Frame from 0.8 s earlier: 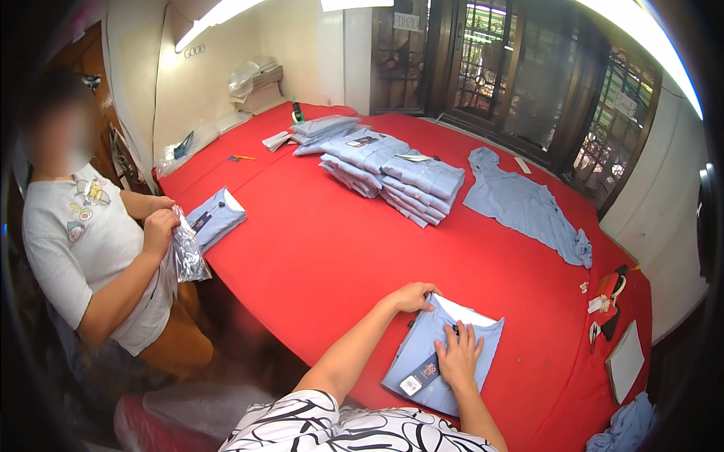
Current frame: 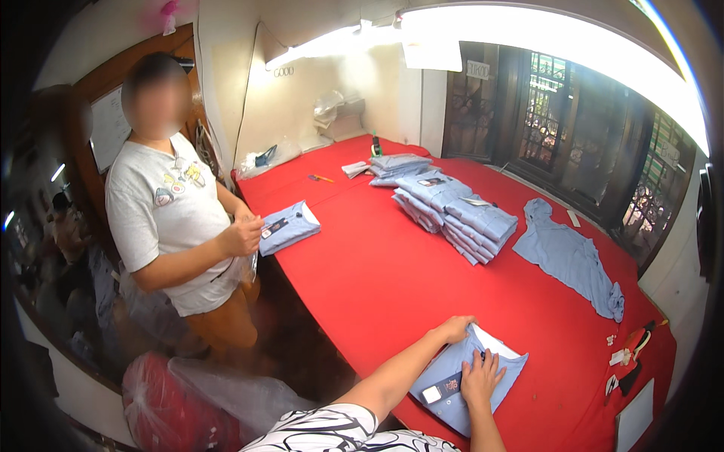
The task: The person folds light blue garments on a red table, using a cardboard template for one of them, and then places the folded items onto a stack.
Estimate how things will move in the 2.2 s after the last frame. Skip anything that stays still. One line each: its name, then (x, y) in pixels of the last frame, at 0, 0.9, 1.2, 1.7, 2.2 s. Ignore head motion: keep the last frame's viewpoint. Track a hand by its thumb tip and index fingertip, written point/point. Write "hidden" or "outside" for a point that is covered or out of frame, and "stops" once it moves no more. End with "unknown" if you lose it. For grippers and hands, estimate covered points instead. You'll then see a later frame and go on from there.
folded light blue shirt with tag: (467, 379) (465, 379) (468, 378) (457, 384) (442, 378)
left hand: (466, 335)/(476, 322) (465, 334)/(476, 318) (465, 335)/(475, 322) (404, 367)/(389, 372) (411, 377)/(397, 366)
right hand: (464, 366)/(477, 353) (503, 345)/(510, 337) (499, 350)/(504, 346) (498, 364)/(506, 361) (487, 368)/(495, 367)

